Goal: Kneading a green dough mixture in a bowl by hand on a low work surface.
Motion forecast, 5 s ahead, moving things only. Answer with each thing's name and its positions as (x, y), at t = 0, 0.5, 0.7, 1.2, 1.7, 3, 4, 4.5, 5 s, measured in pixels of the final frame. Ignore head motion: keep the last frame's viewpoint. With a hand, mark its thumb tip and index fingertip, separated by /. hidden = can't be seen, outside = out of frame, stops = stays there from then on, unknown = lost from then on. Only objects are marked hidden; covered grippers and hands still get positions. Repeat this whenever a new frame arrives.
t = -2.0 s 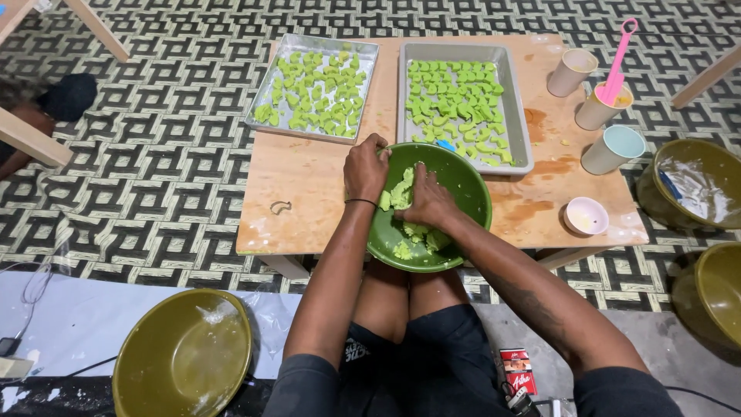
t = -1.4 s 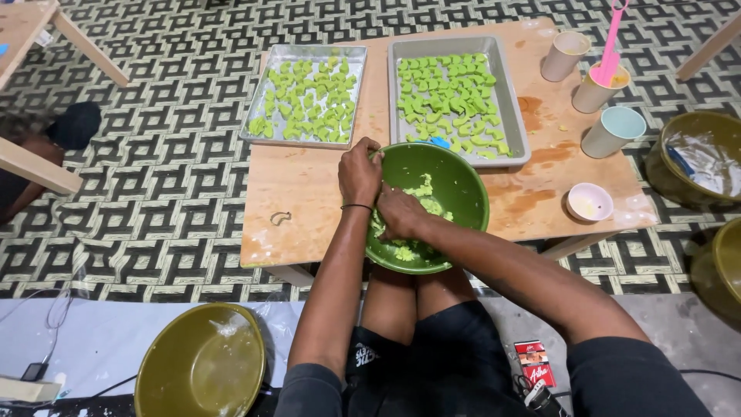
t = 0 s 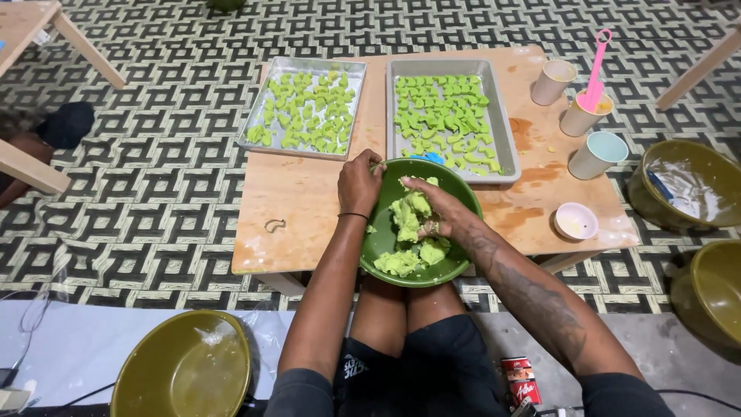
right hand: (404, 173)/(411, 191) (415, 159)/(416, 178) (425, 173)/(417, 187) (401, 211)/(407, 206) (428, 166)/(416, 184) (406, 225)/(416, 215) (408, 263)/(395, 243) (422, 225)/(404, 219) (395, 260)/(374, 218)

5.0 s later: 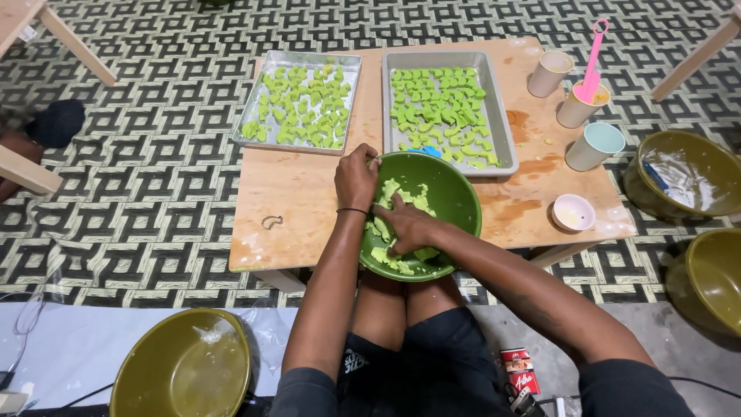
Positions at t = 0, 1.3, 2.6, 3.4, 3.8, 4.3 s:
green dough mixture: (398, 228) (397, 228) (391, 228) (390, 216) (391, 221) (397, 228)
right hand: (392, 252)/(371, 211) (393, 229)/(392, 210) (398, 259)/(377, 245) (417, 208)/(408, 204) (391, 248)/(378, 196) (386, 255)/(375, 235)

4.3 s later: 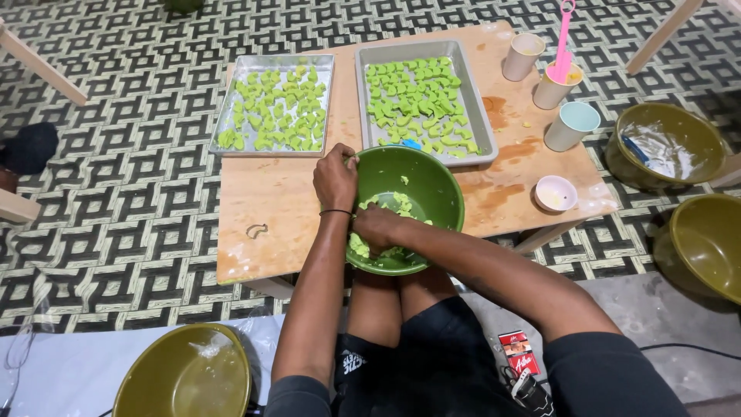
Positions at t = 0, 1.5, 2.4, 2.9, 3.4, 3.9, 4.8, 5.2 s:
green dough mixture: (382, 226) (391, 225) (384, 227) (383, 222) (381, 223) (391, 206) (392, 210) (387, 211)
right hand: (374, 255)/(361, 235) (380, 265)/(354, 238) (392, 237)/(384, 233) (380, 250)/(374, 213) (408, 261)/(390, 232) (386, 185)/(392, 190) (387, 201)/(388, 197) (394, 221)/(394, 207)

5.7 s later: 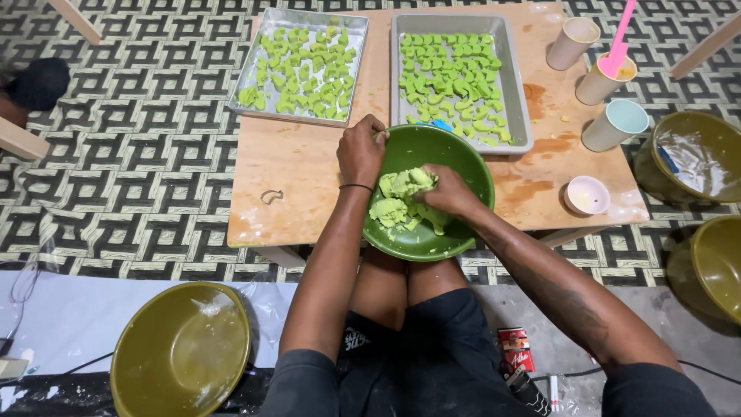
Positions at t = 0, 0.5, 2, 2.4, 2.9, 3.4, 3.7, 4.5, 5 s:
green dough mixture: (403, 198) (396, 200) (395, 210) (398, 212) (416, 194) (412, 195) (411, 198) (400, 205) (397, 212)
right hand: (414, 198)/(421, 176) (412, 224)/(404, 183) (424, 247)/(415, 231) (433, 244)/(415, 226) (433, 159)/(427, 166) (422, 180)/(420, 168) (419, 179)/(424, 170) (414, 220)/(416, 182) (394, 231)/(374, 199)

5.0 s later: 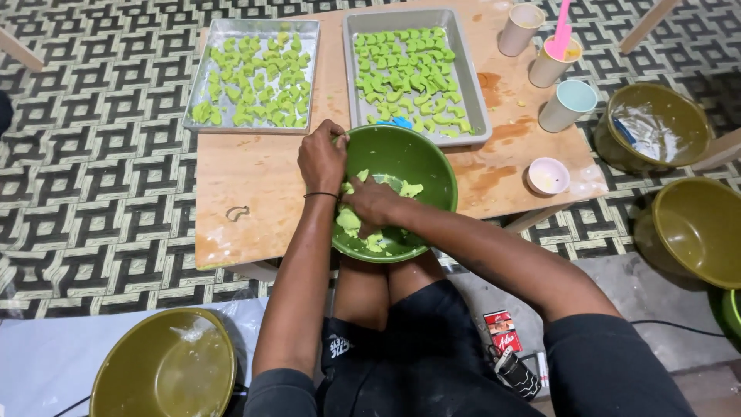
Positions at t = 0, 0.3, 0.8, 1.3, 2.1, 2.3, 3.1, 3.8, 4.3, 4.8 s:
right hand: (366, 232)/(343, 202) (366, 228)/(347, 214) (387, 190)/(362, 176) (400, 240)/(382, 205) (401, 206)/(386, 202) (397, 197)/(382, 192) (405, 241)/(386, 213) (382, 246)/(385, 211) (385, 248)/(394, 234) (388, 250)/(389, 234)

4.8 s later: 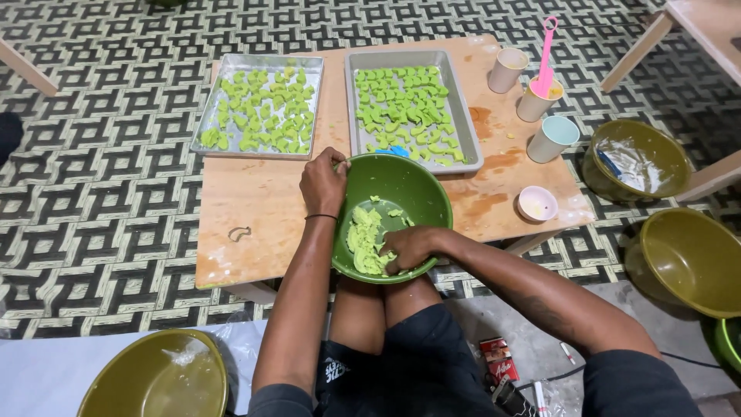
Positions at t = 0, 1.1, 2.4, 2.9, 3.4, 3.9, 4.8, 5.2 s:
green dough mixture: (368, 240) (368, 238) (370, 234) (374, 232) (370, 236) (370, 239) (377, 223) (382, 218)
right hand: (387, 270)/(387, 255) (383, 273)/(385, 263) (376, 233)/(378, 222) (391, 226)/(389, 223) (381, 258)/(366, 206) (380, 277)/(341, 250) (365, 222)/(367, 196) (389, 223)/(385, 206)

